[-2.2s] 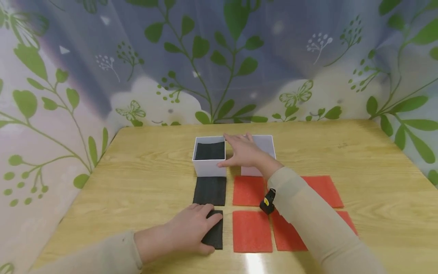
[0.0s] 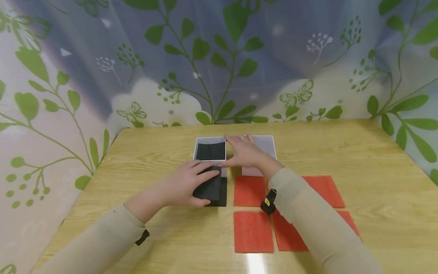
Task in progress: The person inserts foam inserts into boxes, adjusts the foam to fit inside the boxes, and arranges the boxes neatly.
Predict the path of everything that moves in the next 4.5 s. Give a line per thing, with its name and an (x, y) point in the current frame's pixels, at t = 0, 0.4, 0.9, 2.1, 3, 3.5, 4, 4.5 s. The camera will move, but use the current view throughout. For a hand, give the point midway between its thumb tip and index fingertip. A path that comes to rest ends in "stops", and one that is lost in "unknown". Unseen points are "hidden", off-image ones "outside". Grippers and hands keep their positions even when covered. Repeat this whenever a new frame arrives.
black foam square: (207, 184) (205, 173) (206, 160) (210, 150) stops
left hand: (215, 185) (213, 175) (214, 162) (216, 151) (220, 150) (221, 150) (218, 146) (202, 142)

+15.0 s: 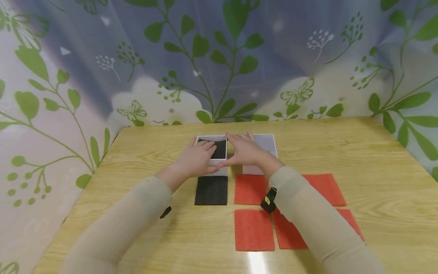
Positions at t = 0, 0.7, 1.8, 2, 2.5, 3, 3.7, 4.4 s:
left hand: (217, 156) (205, 159) (199, 161) (200, 161) (202, 159) (206, 154) (225, 162) (227, 157)

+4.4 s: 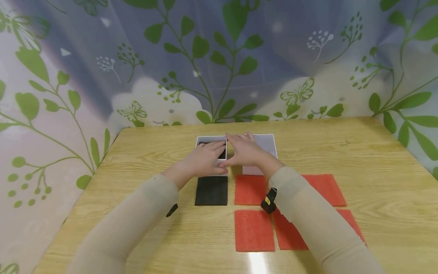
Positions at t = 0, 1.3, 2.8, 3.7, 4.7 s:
left hand: (227, 157) (202, 161) (209, 165) (218, 191) (215, 196)

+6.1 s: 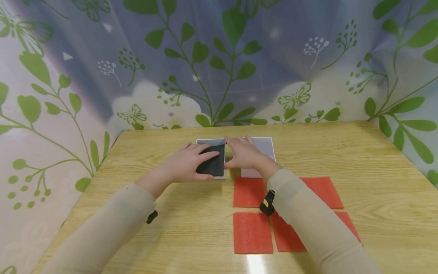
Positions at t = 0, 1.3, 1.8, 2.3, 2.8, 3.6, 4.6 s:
black foam square: (209, 161) (210, 150) stops
left hand: (216, 164) (218, 151) (215, 147) (205, 147) (207, 147) (225, 148) (223, 147)

